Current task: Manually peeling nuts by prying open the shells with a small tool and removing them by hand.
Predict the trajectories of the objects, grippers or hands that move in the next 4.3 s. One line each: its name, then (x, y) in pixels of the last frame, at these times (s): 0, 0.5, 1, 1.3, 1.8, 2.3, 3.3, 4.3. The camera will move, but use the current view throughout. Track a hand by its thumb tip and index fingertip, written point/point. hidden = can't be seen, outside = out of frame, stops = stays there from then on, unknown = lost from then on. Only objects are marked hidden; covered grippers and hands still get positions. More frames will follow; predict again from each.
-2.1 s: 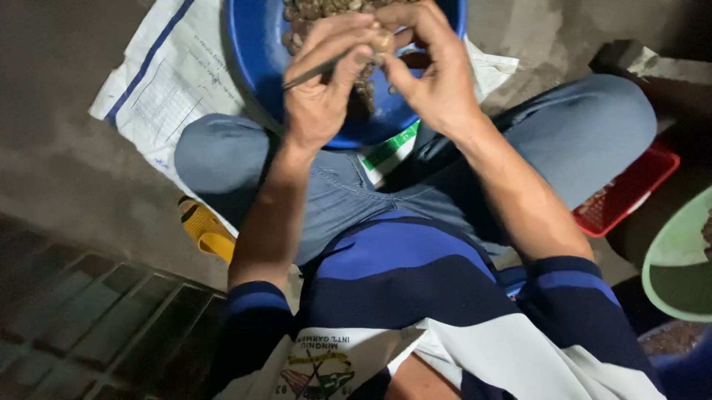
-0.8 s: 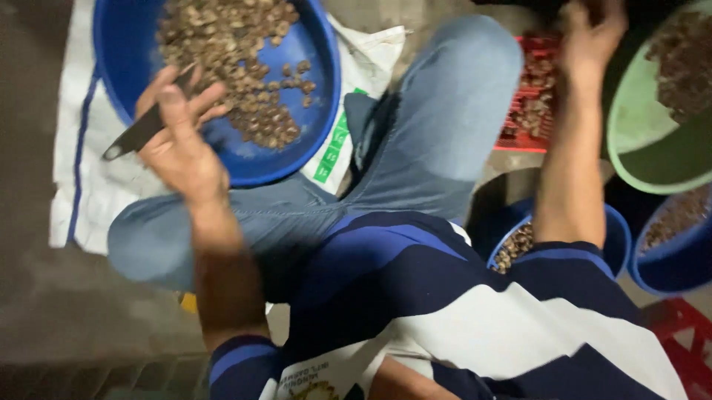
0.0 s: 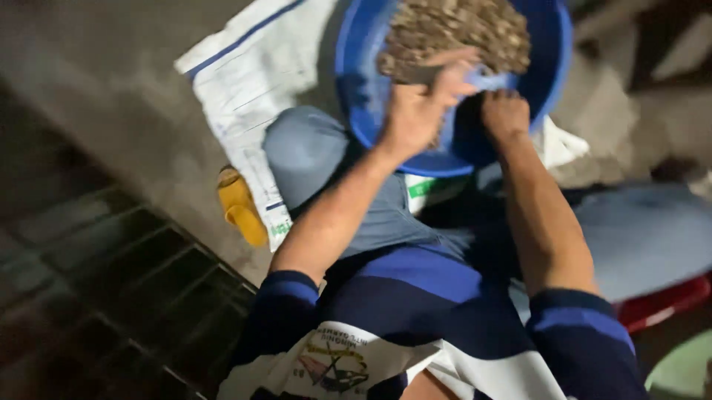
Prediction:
small flat metal knife: (428, 73) (437, 75) (463, 94) (470, 101) (462, 100) (463, 106) (463, 107) (470, 114)
left hand: (460, 74)/(470, 57) (463, 77)/(473, 61) (503, 101)/(521, 91) (507, 113)/(525, 99) (505, 109)/(519, 93) (506, 116)/(519, 102) (503, 117)/(518, 101) (513, 121)/(528, 104)
right hand: (490, 101)/(493, 98) (473, 100)/(485, 86) (528, 112)/(525, 79) (513, 118)/(528, 76) (516, 116)/(533, 73) (513, 116)/(532, 75) (509, 117)/(533, 77) (507, 116)/(532, 80)

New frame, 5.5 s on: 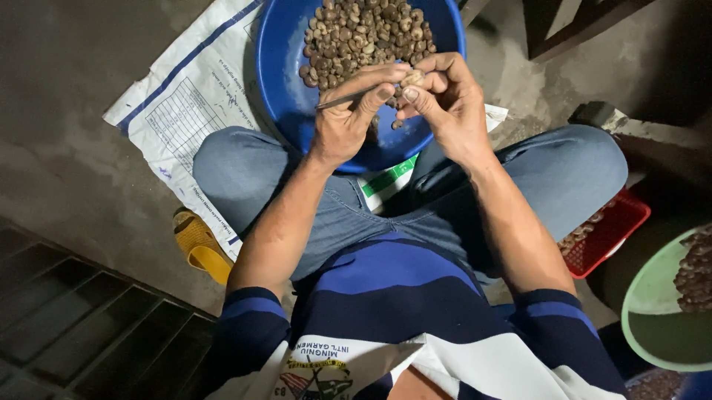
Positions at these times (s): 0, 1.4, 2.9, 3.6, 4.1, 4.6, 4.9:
small flat metal knife: (355, 97) (354, 100) (341, 90) (353, 83) (328, 74) (309, 78) (309, 79)
left hand: (390, 96)/(399, 77) (393, 103)/(402, 84) (376, 84)/(384, 66) (385, 79)/(393, 64) (361, 70)/(368, 53) (344, 62)/(344, 44) (344, 63)/(342, 46)
right hand: (408, 93)/(417, 69) (412, 95)/(419, 64) (555, 56)/(574, 37) (604, 218)/(596, 212) (533, 63)/(528, 74) (392, 109)/(391, 99) (387, 113)/(384, 101)

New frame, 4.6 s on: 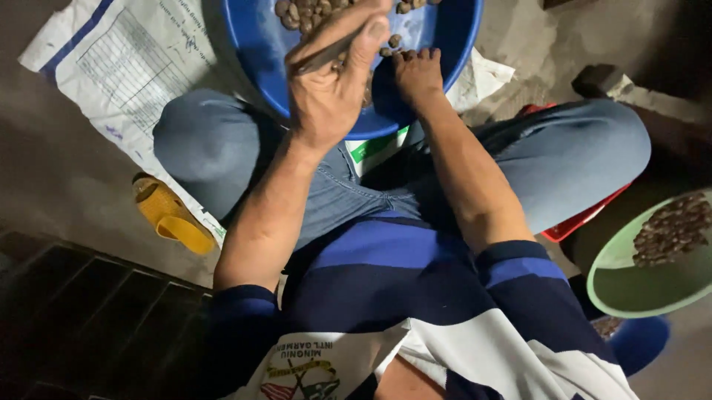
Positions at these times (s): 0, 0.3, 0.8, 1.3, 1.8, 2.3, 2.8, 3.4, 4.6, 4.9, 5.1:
small flat metal knife: (332, 51) (330, 52) (352, 52) (375, 72) (373, 77) (375, 75) (371, 75) (378, 85) stops
brown cashew nut: hidden hidden (416, 4) (460, 41) (463, 40) (454, 44) (453, 49) (454, 45) (446, 41) stops
left hand: (381, 33)/(383, 6) (379, 33)/(379, 8) (400, 36)/(405, 11) (428, 70)/(441, 44) (427, 78)/(442, 52) (427, 75)/(441, 50) (427, 75)/(441, 47) (431, 80)/(442, 54) stops
right hand: (401, 65)/(401, 53) (396, 70)/(392, 55) (409, 25)/outside (442, 65)/(458, 17) (447, 65)/(461, 16) (428, 69)/(451, 17) (442, 64)/(447, 22) (427, 66)/(433, 58) (422, 71)/(442, 19) (427, 68)/(445, 15) (427, 67)/(446, 17)

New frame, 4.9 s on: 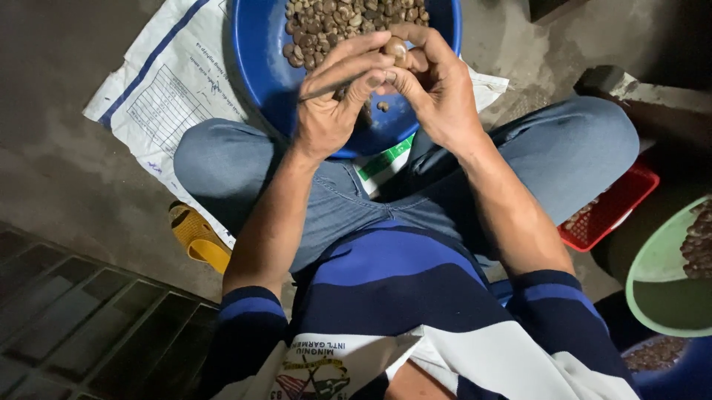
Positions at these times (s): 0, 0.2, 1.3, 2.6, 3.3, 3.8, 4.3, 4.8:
small flat metal knife: (340, 88) (340, 87) (324, 79) (339, 85) (344, 92) (320, 77) (326, 61) (305, 60)
left hand: (381, 79)/(389, 59) (383, 80)/(391, 62) (372, 76)/(381, 53) (384, 82)/(388, 61) (383, 80)/(387, 64) (360, 66)/(365, 47) (351, 52)/(364, 34) (337, 54)/(340, 36)
right hand: (383, 73)/(392, 28) (384, 73)/(392, 29) (398, 69)/(395, 31) (378, 73)/(396, 37) (382, 73)/(394, 45) (663, 115)/(681, 109) (652, 145)/(669, 136) (409, 37)/(413, 30)

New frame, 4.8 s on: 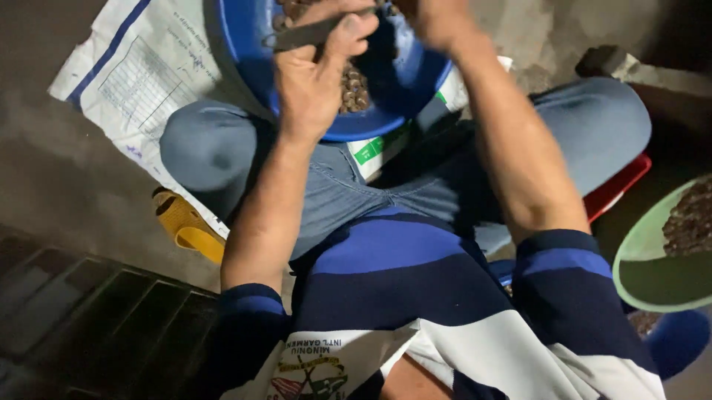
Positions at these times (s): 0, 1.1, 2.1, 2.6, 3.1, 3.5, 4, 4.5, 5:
small flat metal knife: (317, 31) (336, 52) hidden hidden hidden hidden outside outside (390, 4)
mottled tan cashew nut: hidden (414, 12) hidden hidden hidden hidden outside outside outside
left hand: (354, 25)/(359, 4) (382, 50)/(392, 31) unknown
right hand: (419, 8)/outside (424, 21)/(419, 11) (432, 182)/(415, 139) (466, 157)/(436, 130) (451, 52)/(464, 61) outside outside outside outside

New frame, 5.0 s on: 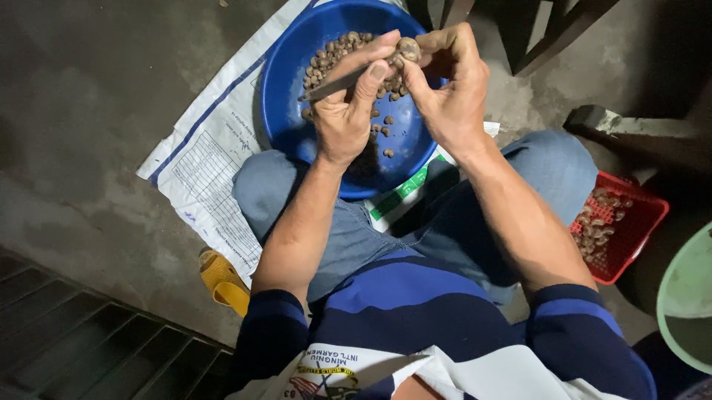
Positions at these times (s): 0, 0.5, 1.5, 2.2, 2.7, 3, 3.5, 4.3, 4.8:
small flat metal knife: (347, 80) (346, 83) (337, 89) (341, 89) (346, 97) (345, 93) (346, 84) hidden hidden
mottled tan cashew nut: (408, 50) (402, 46) (405, 57) (403, 56) (409, 59) (405, 66) (460, 56) hidden hidden
left hand: (385, 73)/(388, 51) (389, 73)/(394, 52) (386, 85)/(393, 64) (387, 89)/(392, 69) (393, 90)/(398, 73) (391, 87)/(396, 69) (381, 75)/(387, 61) (293, 67)/(295, 61) (309, 76)/(317, 73)
right hand: (399, 62)/(422, 53) (407, 63)/(412, 42) (408, 75)/(412, 51) (403, 80)/(415, 48) (401, 79)/(418, 44) (403, 80)/(414, 45) (466, 72)/(478, 49) unknown

